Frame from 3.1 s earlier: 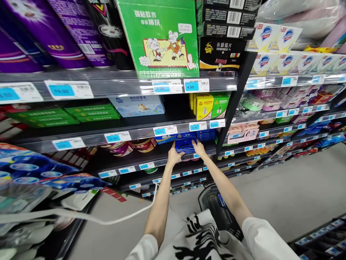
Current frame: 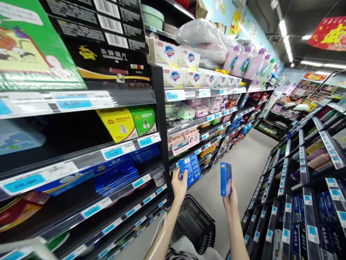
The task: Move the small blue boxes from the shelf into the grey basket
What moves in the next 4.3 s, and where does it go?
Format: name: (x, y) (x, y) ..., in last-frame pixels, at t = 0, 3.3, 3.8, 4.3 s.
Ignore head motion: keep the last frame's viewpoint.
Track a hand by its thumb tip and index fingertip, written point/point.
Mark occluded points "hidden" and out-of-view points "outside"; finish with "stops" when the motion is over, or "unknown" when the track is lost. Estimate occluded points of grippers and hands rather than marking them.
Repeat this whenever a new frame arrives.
small blue box: (226, 179) (182, 197) (178, 207) (175, 199)
small blue box: (190, 170) (177, 207) (175, 214) hidden
left hand: (187, 170)/(184, 167) (158, 189)/(171, 182) (160, 199)/(174, 186) (165, 199)/(158, 181)
right hand: (230, 180)/(227, 180) (182, 194)/(175, 198) (180, 194)/(175, 194) (183, 194)/(193, 173)

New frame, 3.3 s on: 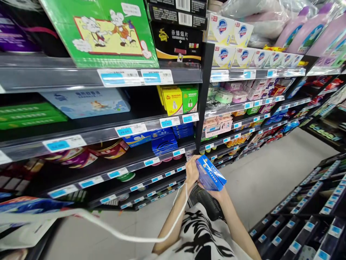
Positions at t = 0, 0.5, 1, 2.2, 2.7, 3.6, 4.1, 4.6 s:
small blue box: (211, 173) (207, 179) (205, 173) (200, 163) (193, 157) (157, 136) (158, 136) hidden
left hand: (194, 160)/(203, 158) (195, 167)/(205, 162) (198, 169)/(192, 154) (195, 160)/(189, 152) unknown
right hand: (209, 171)/(204, 173) (209, 170)/(204, 169) (212, 170)/(222, 157) (207, 161)/(214, 152) (203, 168)/(208, 156) (212, 183)/(210, 180) (212, 184)/(209, 182) (213, 185)/(210, 183)

